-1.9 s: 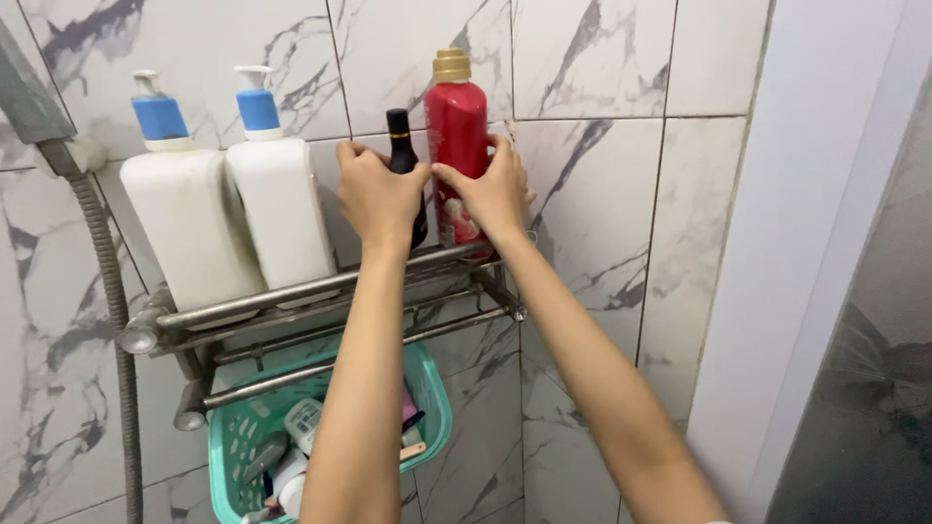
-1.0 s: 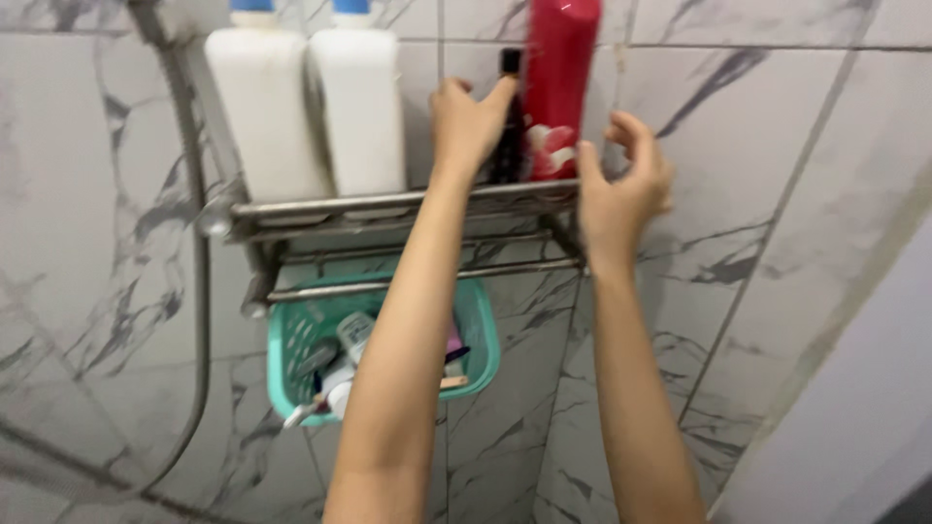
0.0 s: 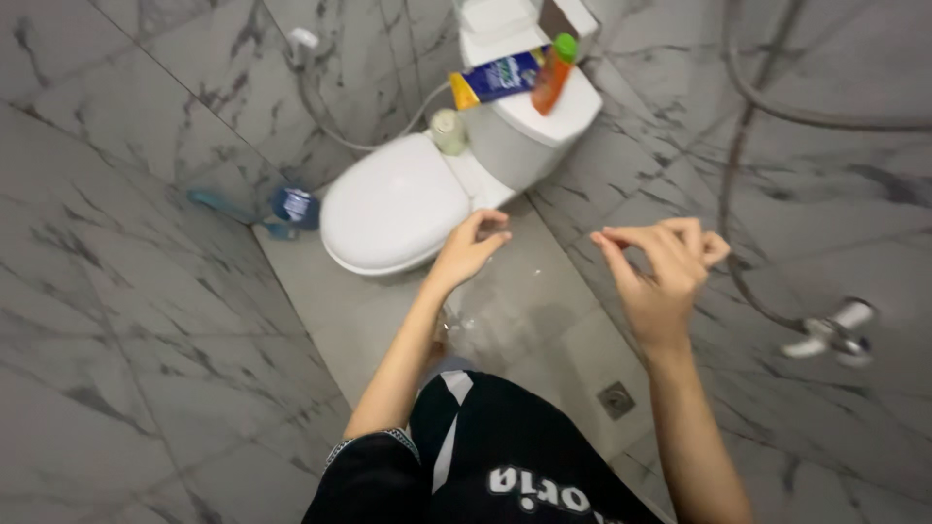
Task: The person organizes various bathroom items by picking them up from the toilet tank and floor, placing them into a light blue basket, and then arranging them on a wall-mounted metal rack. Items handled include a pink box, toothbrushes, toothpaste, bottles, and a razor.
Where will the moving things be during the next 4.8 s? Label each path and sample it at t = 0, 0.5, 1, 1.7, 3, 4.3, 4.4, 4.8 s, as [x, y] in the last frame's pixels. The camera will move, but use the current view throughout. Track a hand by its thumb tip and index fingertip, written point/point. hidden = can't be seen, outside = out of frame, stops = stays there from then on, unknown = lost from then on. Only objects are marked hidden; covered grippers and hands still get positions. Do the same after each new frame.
clear rectangular plastic tray: [498, 20] [498, 20] [469, 87] [459, 78] [685, 283] outside outside outside
left hand: [506, 237]/[503, 219] [432, 204]/[433, 201] [462, 153]/[451, 160] [433, 155]/[424, 148] [595, 250]/[597, 243] outside outside outside
right hand: [595, 236]/[611, 238] [485, 191]/[489, 187] [472, 200]/[475, 191] [475, 192]/[482, 179] [669, 374]/[672, 360] outside outside outside

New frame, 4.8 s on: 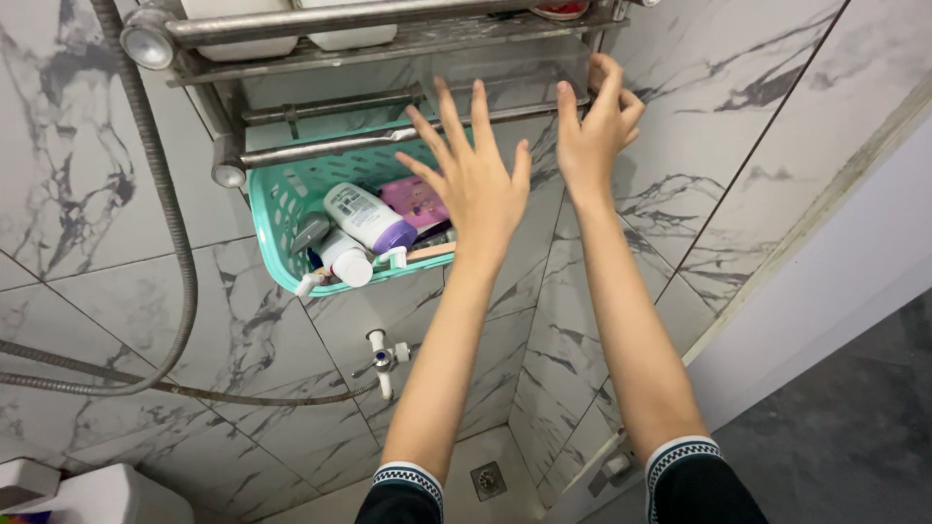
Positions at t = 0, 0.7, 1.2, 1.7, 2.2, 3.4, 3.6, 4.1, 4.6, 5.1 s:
clear round jar with lid: hidden outside outside outside outside outside outside outside outside [350, 511]
left hand: [526, 146]/[477, 81] [525, 361]/[527, 326] outside/[254, 508] outside outside outside outside outside outside/[234, 484] outside/[379, 447]
right hand: [561, 91]/[593, 59] [549, 268]/[572, 248] [403, 391]/[407, 369] outside outside outside outside outside outside/[206, 471] [365, 506]/[348, 446]

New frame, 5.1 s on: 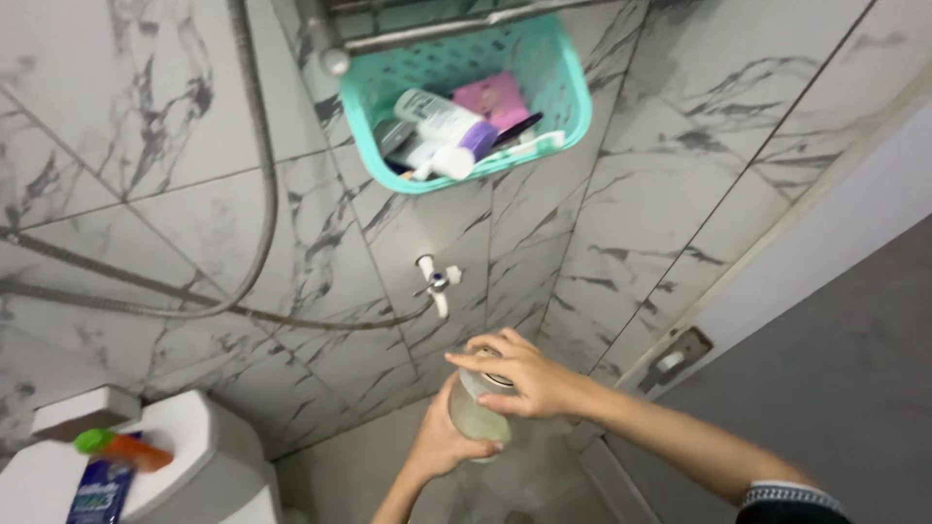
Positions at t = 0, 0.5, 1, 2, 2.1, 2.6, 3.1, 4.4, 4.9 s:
clear round jar with lid: [482, 403] [650, 254] [710, 142] outside outside outside outside outside outside
left hand: [497, 447]/[475, 365] [644, 259]/[612, 207] outside outside outside outside outside outside outside
right hand: [484, 407]/[454, 359] [646, 294]/[648, 252] [687, 190]/[721, 143] [735, 43]/outside outside outside outside outside outside

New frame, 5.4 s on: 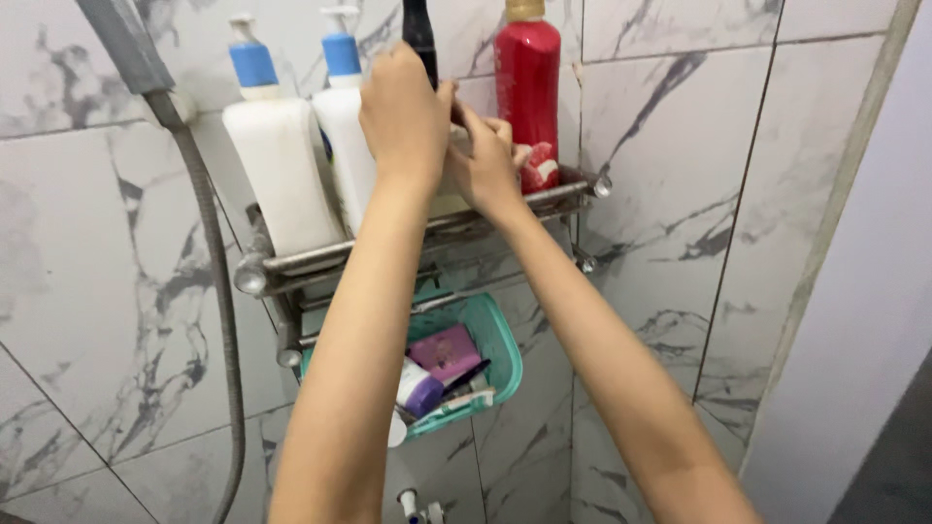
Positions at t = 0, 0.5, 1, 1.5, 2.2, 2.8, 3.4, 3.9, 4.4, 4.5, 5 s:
black bottle with gold band: [421, 55] [401, 57] [401, 56] [435, 120] stops
clear round jar with lid: [454, 167] [465, 174] [476, 181] [489, 189] stops
orange bottle with green cap: hidden hidden hidden outside outside outside outside outside [675, 465] [702, 389] [592, 167]
blue Gillette razor pack: hidden hidden hidden outside outside outside outside outside outside outside [592, 477]
left hand: [449, 80]/[412, 69] [441, 128]/[417, 90] [444, 138]/[421, 102] [259, 475]/[256, 436] outside outside outside outside outside outside [597, 489]/[575, 465]
right hand: [434, 145]/[451, 108] [428, 142]/[428, 108] [438, 136]/[441, 96] [447, 409]/[448, 395] outside outside outside outside [666, 481]/[688, 449] [675, 407]/[703, 376] [570, 163]/[595, 142]

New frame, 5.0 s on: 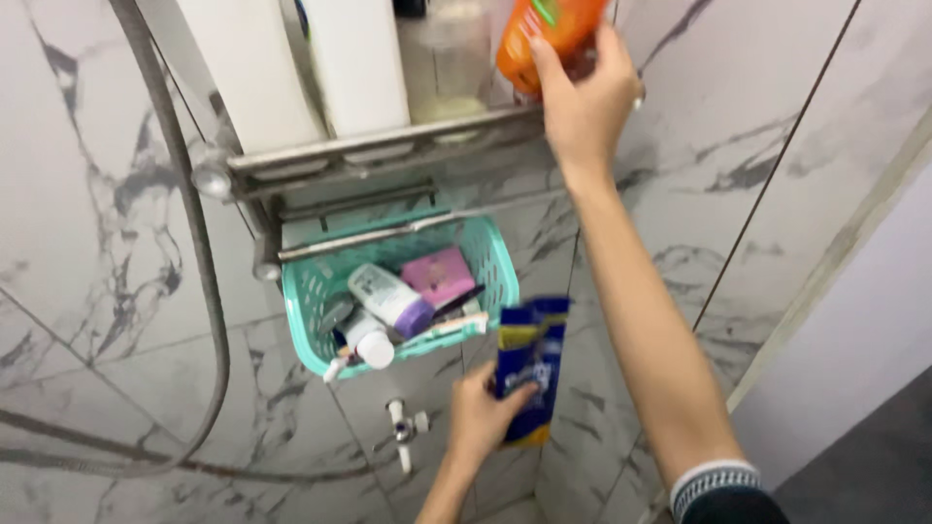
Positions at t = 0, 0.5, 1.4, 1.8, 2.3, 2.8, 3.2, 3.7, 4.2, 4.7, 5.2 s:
orange bottle with green cap: [548, 36] [519, 32] [511, 32] outside stops
blue Gillette razor pack: [530, 371] [479, 258] [463, 265] [480, 225] [549, 1] outside outside outside outside outside outside
left hand: [536, 383]/[519, 361] [498, 270]/[476, 245] [479, 273]/[462, 252] [495, 242]/[478, 221] [501, 124]/[473, 62] [476, 38]/outside [465, 42]/outside [467, 33]/outside [460, 35]/outside [444, 52]/outside [410, 132]/[402, 64]
right hand: [539, 40]/[570, 16] [512, 76]/[539, 61] [509, 92]/[530, 78] [538, 298]/[544, 248] [539, 130]/[549, 107] outside outside outside outside outside [485, 70]/[500, 52]

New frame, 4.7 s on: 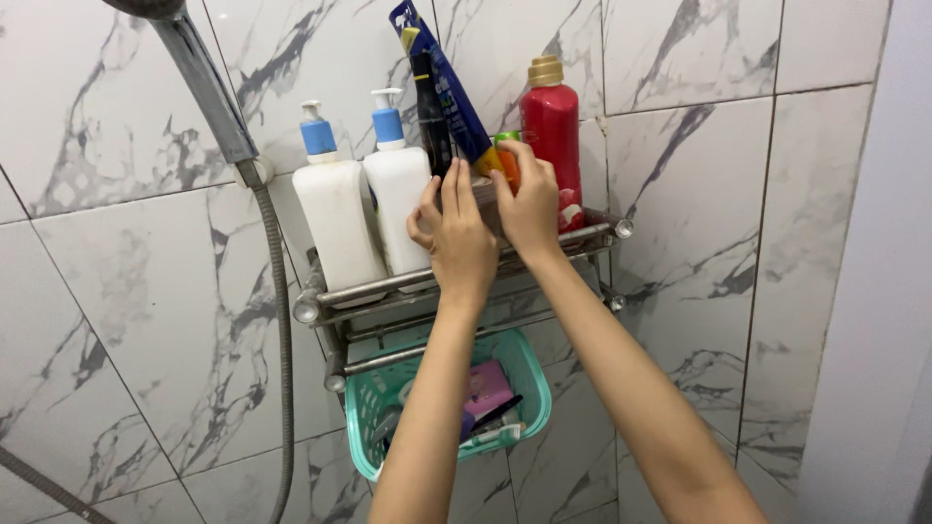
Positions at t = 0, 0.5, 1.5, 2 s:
blue Gillette razor pack: [451, 95] [475, 157] hidden hidden
left hand: [473, 219]/[459, 162] [450, 276]/[444, 232] outside outside
right hand: [495, 171]/[501, 142] [504, 228]/[513, 216] outside outside

